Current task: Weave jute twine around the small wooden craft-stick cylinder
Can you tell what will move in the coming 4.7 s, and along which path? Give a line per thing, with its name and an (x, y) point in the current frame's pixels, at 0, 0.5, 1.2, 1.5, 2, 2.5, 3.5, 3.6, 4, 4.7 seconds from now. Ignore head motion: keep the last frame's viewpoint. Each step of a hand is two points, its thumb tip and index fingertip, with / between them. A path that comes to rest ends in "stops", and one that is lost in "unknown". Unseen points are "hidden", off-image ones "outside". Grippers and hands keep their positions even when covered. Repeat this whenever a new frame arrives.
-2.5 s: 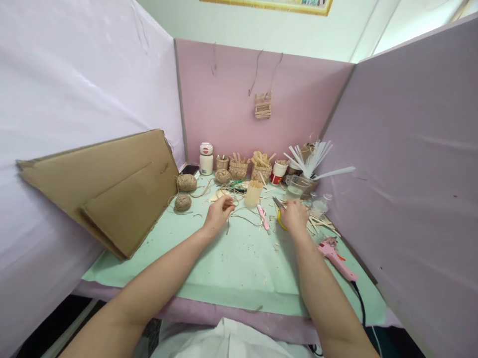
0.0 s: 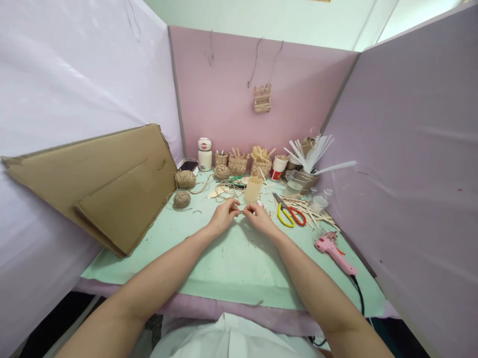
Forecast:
thick length of jute twine: (241, 211) (244, 211) (244, 210) (243, 210) (246, 198) (245, 195) (262, 169) (261, 170) (248, 178) (255, 192)
left hand: (238, 212)/(241, 206) (239, 212)/(242, 210) (241, 211)/(241, 211) (240, 211)/(242, 211) (219, 200)/(221, 203) (216, 194)/(216, 198) (238, 166)/(238, 168) (238, 168)/(239, 170) (235, 177)/(236, 179) (250, 191)/(251, 194)
right hand: (243, 211)/(245, 215) (245, 210)/(247, 214) (249, 208)/(247, 210) (246, 209)/(245, 211) (273, 197)/(271, 199) (272, 197)/(270, 200) (284, 173)/(281, 176) (280, 174)/(277, 177) (276, 183)/(273, 185) (258, 192)/(259, 195)

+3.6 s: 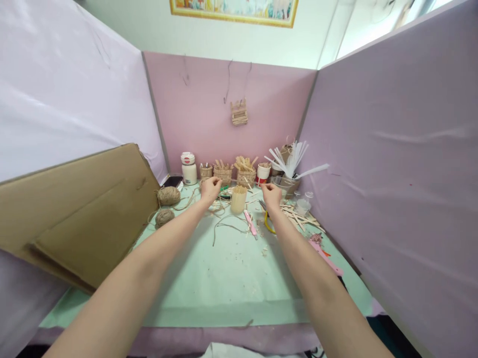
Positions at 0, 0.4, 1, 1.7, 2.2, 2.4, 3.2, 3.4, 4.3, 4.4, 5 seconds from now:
thick length of jute twine: (240, 182) (230, 191) (237, 204) (240, 203) (239, 203) (239, 202) (200, 199) (186, 225) (193, 259) stops
thin length of jute twine: (229, 226) (229, 226) (229, 226) (229, 226) (229, 226) (229, 226) (229, 226) (216, 220) (227, 220) (225, 221) (214, 226)
left hand: (222, 181)/(223, 183) (219, 190)/(221, 191) (235, 203)/(236, 205) (238, 202)/(241, 207) (238, 203)/(240, 208) (234, 200)/(236, 204) (180, 196)/(182, 197) (179, 198)/(180, 199) (209, 219)/(211, 220) (214, 223)/(215, 222) (230, 222)/(229, 218)
right hand: (263, 183)/(261, 186) (260, 192)/(258, 194) (243, 203)/(244, 205) (241, 200)/(241, 203) (241, 202)/(242, 204) (243, 201)/(243, 204) (231, 213)/(232, 214) (227, 219)/(232, 223) (253, 197)/(256, 193) (253, 198)/(253, 195) (230, 216)/(232, 213)

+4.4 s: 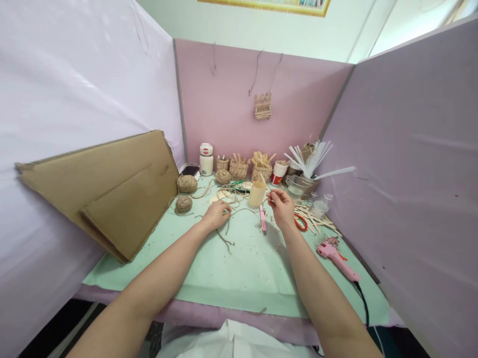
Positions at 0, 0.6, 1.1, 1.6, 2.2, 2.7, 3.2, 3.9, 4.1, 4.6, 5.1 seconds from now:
thin length of jute twine: (251, 210) (242, 213) (237, 213) (239, 211) (241, 212) (242, 217) (237, 206) (234, 208) (237, 209) (233, 211) (232, 213)
left hand: (229, 213)/(231, 212) (248, 213)/(246, 210) (243, 208)/(242, 208) (241, 215)/(242, 210) (240, 214)/(242, 212) (238, 207)/(236, 205) (237, 205)/(237, 207) (236, 207)/(238, 208) (238, 210)/(240, 210) (236, 215)/(239, 211) (239, 212)/(239, 211)
right hand: (272, 192)/(272, 190) (248, 208)/(249, 206) (243, 212)/(243, 211) (242, 212)/(241, 208) (243, 213)/(241, 214) (249, 201)/(250, 205) (240, 207)/(238, 206) (238, 210)/(237, 211) (240, 209)/(240, 211) (240, 210)/(242, 211) (241, 213)/(237, 210)

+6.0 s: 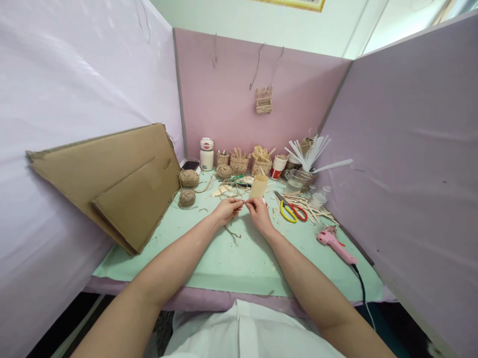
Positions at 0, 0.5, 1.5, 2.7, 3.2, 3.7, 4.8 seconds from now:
thin length of jute twine: (244, 202) (245, 191) (250, 202) (187, 138) hidden hidden hidden
small ball of jute twine: (187, 197) (187, 197) (187, 197) hidden (188, 199) (190, 193) (195, 182)
left hand: (246, 201)/(243, 203) (225, 182)/(224, 184) (242, 203)/(237, 200) (184, 171)/(168, 159) (196, 187)/(194, 183) unknown
right hand: (248, 202)/(246, 204) (265, 193)/(261, 193) (263, 199)/(260, 200) (204, 148)/(206, 143) (194, 209)/(194, 208) (217, 199)/(215, 202) (302, 182)/(304, 186)

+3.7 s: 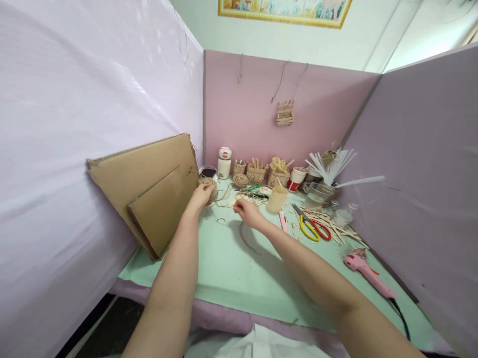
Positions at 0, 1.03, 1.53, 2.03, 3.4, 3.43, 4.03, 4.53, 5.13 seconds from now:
small ball of jute twine: (211, 201) (217, 190) (215, 188) (202, 192) (216, 201) stops
right hand: (237, 209)/(235, 211) (330, 197)/(332, 202) (337, 198)/(338, 203) (350, 200)/(350, 206) (282, 210)/(281, 214) (280, 210)/(280, 214) (272, 215)/(271, 218) stops

